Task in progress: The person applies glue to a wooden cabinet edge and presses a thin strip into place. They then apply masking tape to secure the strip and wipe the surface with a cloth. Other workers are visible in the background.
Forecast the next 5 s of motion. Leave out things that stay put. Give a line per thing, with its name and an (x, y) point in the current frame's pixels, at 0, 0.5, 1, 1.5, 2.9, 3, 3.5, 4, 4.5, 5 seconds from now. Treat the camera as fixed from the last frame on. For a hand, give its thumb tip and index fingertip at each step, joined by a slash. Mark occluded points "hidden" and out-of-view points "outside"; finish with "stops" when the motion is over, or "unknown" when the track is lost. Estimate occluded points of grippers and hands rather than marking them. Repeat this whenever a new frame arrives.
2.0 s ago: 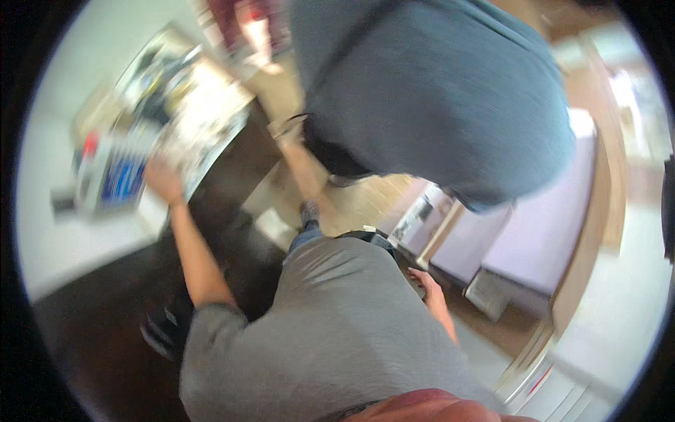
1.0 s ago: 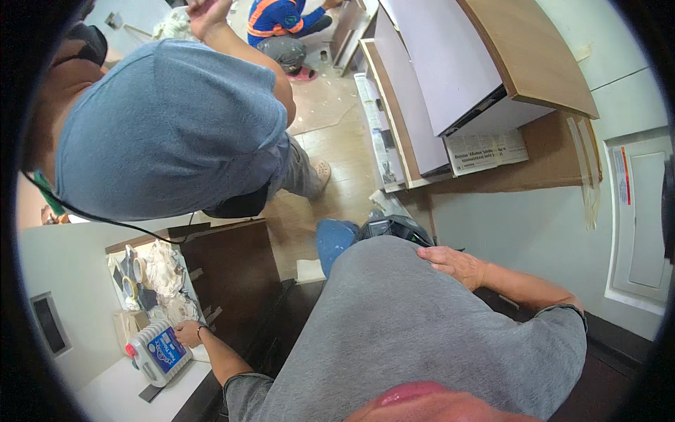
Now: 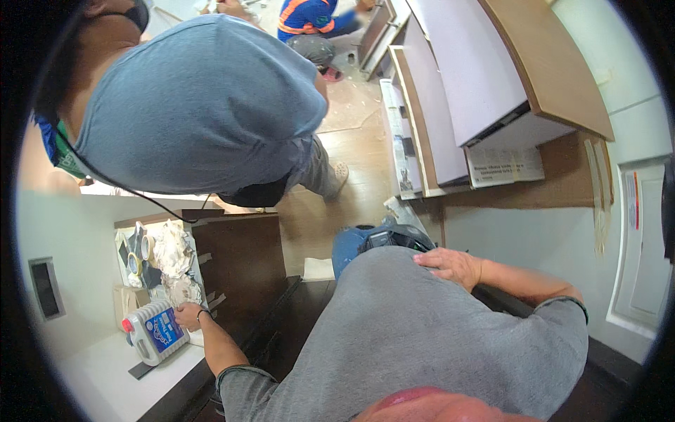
right hand: (446, 304)/(429, 274) (447, 309)/(436, 281) (449, 314)/(444, 285) (452, 305)/(446, 283) (456, 309)/(443, 283) (456, 303)/(444, 281) (456, 270)/(446, 255) (461, 254)/(450, 242) (456, 278)/(446, 266) (456, 279)/(449, 272)

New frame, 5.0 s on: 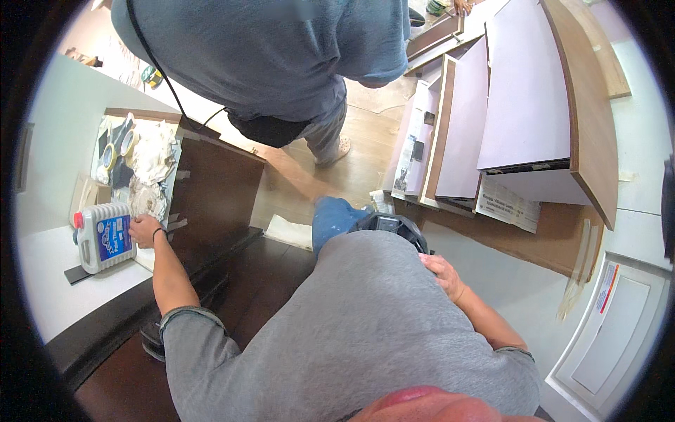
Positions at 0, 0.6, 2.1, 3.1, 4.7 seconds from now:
left hand: (137, 219)/(134, 220) (137, 219)/(133, 221) (141, 217)/(136, 219) (272, 226)/(271, 226) (325, 175)/(323, 173)
right hand: (429, 289)/(429, 279) (425, 301)/(427, 276) (418, 274)/(423, 257) (511, 292)/(526, 255) (389, 229)/(398, 227)

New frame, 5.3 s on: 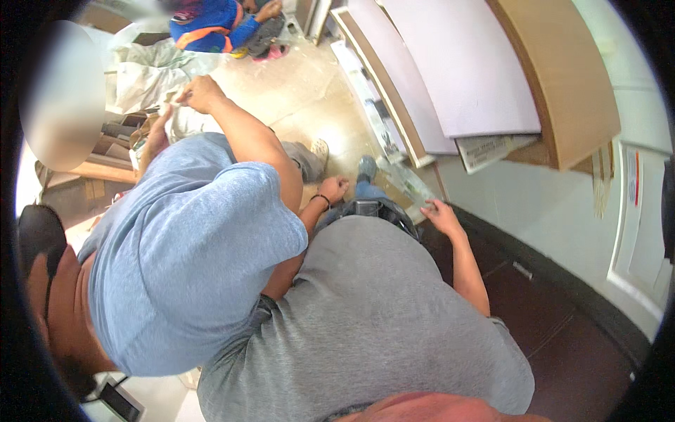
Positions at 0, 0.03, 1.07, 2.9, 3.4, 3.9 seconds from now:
left hand: (347, 184)/(345, 181) (346, 182)/(344, 179) (317, 108)/(317, 111) (249, 51)/(243, 54) (224, 50)/(226, 54) (191, 72)/(196, 76)
right hand: (422, 210)/(428, 201) (423, 208)/(429, 200) (440, 214)/(439, 215) unknown

